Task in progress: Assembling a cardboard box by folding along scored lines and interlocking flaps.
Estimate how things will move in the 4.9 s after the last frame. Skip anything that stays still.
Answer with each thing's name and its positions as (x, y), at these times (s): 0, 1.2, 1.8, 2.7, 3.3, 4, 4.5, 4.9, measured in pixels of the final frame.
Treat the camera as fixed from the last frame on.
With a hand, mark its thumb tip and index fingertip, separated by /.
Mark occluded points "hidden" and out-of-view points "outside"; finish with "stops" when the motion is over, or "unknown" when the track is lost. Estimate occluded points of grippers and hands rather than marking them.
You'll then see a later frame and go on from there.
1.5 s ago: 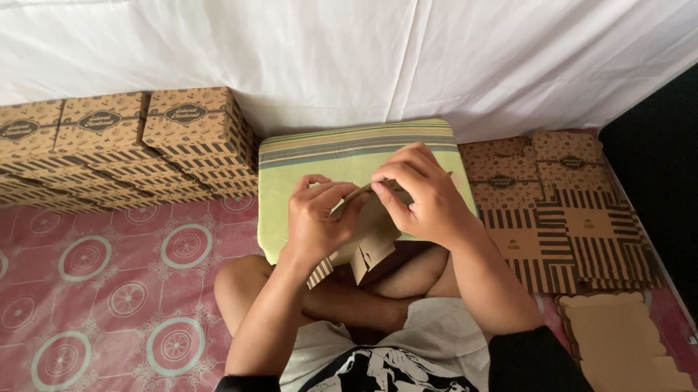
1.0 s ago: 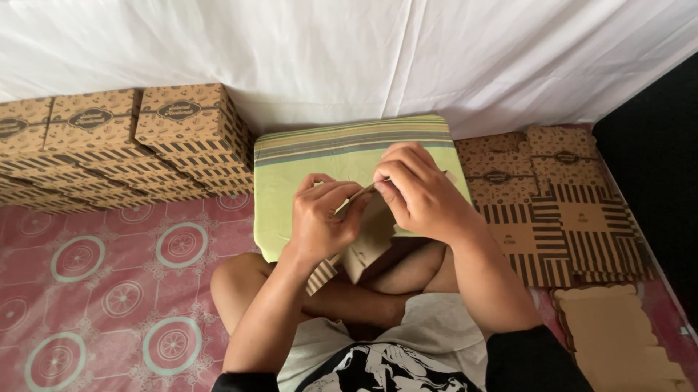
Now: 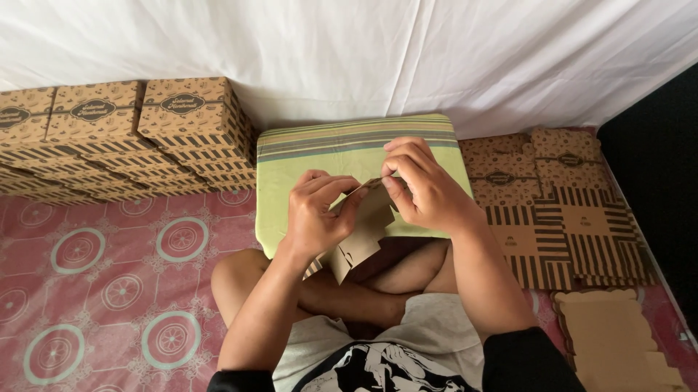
brown cardboard box blank with striped flaps: (361, 221) (359, 220) (358, 218) (351, 215) (341, 214) (358, 223) stops
left hand: (358, 187)/(358, 190) (350, 186)/(350, 188) (347, 182)/(346, 186) (329, 177)/(327, 179) (311, 178)/(308, 182) (344, 189)/(344, 195) (353, 194)/(352, 198) (347, 191)/(347, 196)
right hand: (383, 175)/(385, 177) (387, 172)/(389, 173) (392, 167)/(394, 172) (406, 162)/(410, 166) (413, 161)/(414, 167) (372, 188)/(373, 175) (367, 185)/(371, 189) (376, 184)/(378, 187)

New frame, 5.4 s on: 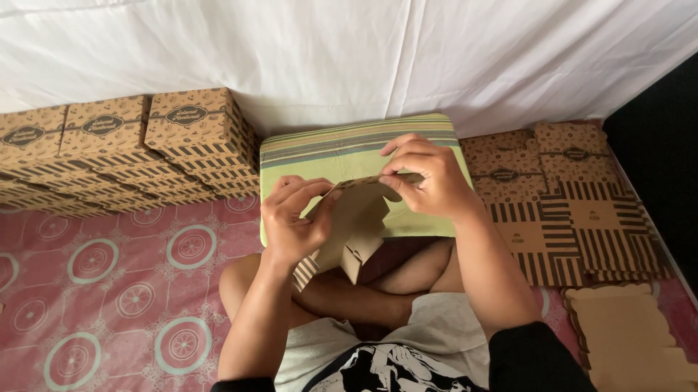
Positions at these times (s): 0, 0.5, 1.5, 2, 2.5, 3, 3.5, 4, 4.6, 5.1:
brown cardboard box blank with striped flaps: (352, 221) (348, 214) (342, 185) (346, 194) (346, 189) (345, 181) stops
left hand: (332, 187)/(334, 191) (321, 182)/(320, 185) (292, 111)/(288, 114) (306, 281)/(288, 255) (333, 264)/(339, 256) (335, 245)/(338, 244) (342, 256)/(346, 252) (322, 239)/(329, 242) stops
right hand: (380, 175)/(385, 177) (394, 163)/(396, 165) (413, 146)/(421, 128) (388, 284)/(404, 253) (389, 258)/(387, 245) (384, 241)/(383, 227) (328, 240)/(325, 217) (389, 254)/(396, 224) (388, 234)/(383, 239) (391, 233)/(383, 228)

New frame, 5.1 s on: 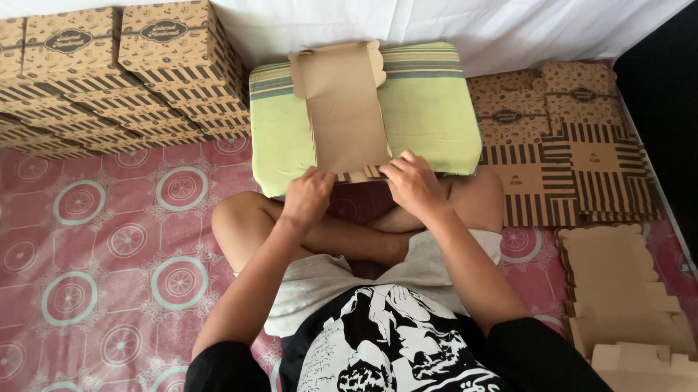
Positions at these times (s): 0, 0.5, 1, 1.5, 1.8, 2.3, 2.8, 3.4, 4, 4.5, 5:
left hand: (322, 185)/(327, 186) (329, 183)/(329, 188) (333, 176)/(335, 165) (325, 167)/(313, 153) (367, 172)/(358, 158) (389, 158)/(382, 148) (379, 160)/(388, 140) (381, 161)/(387, 138) (384, 161)/(386, 137) stops
right hand: (390, 176)/(382, 170) (389, 175)/(386, 177) (390, 172)/(384, 152) (384, 159)/(393, 135) (393, 140)/(394, 132) (411, 148)/(420, 131) (397, 154)/(413, 133) (390, 155)/(406, 133) (390, 156)/(399, 137) stops

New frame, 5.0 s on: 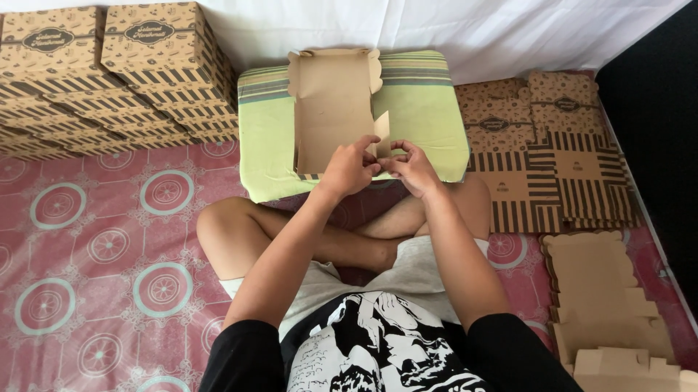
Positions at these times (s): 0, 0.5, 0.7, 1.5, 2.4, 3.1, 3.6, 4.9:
left hand: (378, 169)/(378, 141) (374, 161)/(378, 139) (376, 163)/(378, 140) (373, 160)/(366, 132) (374, 165)/(362, 128) (343, 178)/(346, 159) (345, 174)/(345, 157) (345, 179)/(344, 165)
right hand: (380, 162)/(388, 147) (386, 162)/(392, 149) (382, 161)/(389, 151) (385, 166)/(391, 155) (385, 170)/(383, 157) (383, 156)/(386, 163) (387, 159)/(386, 163) (385, 174)/(392, 172)

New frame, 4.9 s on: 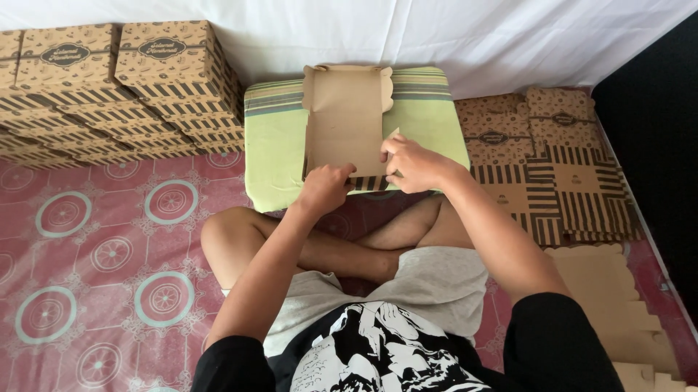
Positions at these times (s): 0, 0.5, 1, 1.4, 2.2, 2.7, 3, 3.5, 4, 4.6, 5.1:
brown cardboard box blank with striped flaps: (347, 127) (346, 125) (359, 116) (362, 117) (364, 120) stops
left hand: (350, 187)/(349, 173) (348, 186)/(347, 173) (340, 172)/(337, 153) (340, 165)/(327, 156) (359, 179)/(324, 164) (361, 180)/(325, 166) (361, 180)/(328, 166) (363, 180)/(332, 167) (364, 182)/(335, 167) (362, 194)/(341, 171) (365, 193)/(342, 169)
right hand: (389, 182)/(396, 180) (388, 195)/(392, 181) (414, 169)/(408, 160) (356, 181)/(362, 163) (371, 190)/(368, 176) (368, 186)/(365, 174) (370, 188)/(367, 176) (372, 190)/(369, 181) (370, 192)/(370, 181) (373, 190)/(373, 183) (376, 191)/(374, 185)

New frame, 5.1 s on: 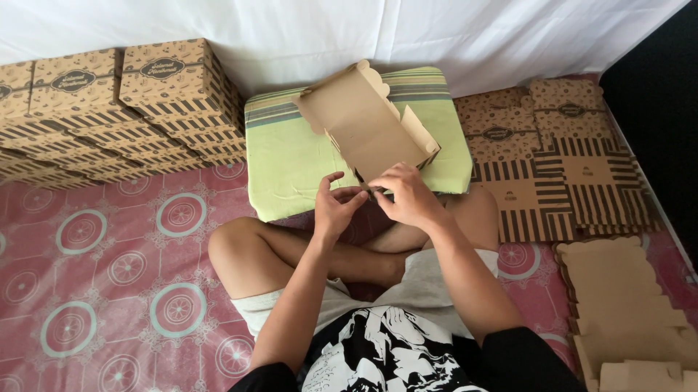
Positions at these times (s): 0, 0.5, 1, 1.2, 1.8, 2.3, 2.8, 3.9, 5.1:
brown cardboard box blank with striped flaps: (363, 127) (365, 128) (363, 124) (362, 127) (344, 135) (345, 141) (341, 140) (344, 136) (345, 136)
left hand: (365, 196)/(341, 174) (371, 192)/(355, 167) (363, 190)/(369, 166) (362, 183)/(373, 169) (303, 185)/(314, 184) (308, 192)/(312, 196) (295, 197)/(310, 192) (318, 199)/(292, 181) (308, 144)/(300, 144)
right hand: (375, 194)/(373, 189) (377, 181)/(373, 178) (377, 178)/(369, 165) (379, 180)/(370, 164) (419, 174)/(402, 156) (405, 185)/(400, 179) (392, 201)/(386, 173) (391, 186)/(401, 163) (381, 155)/(392, 141)

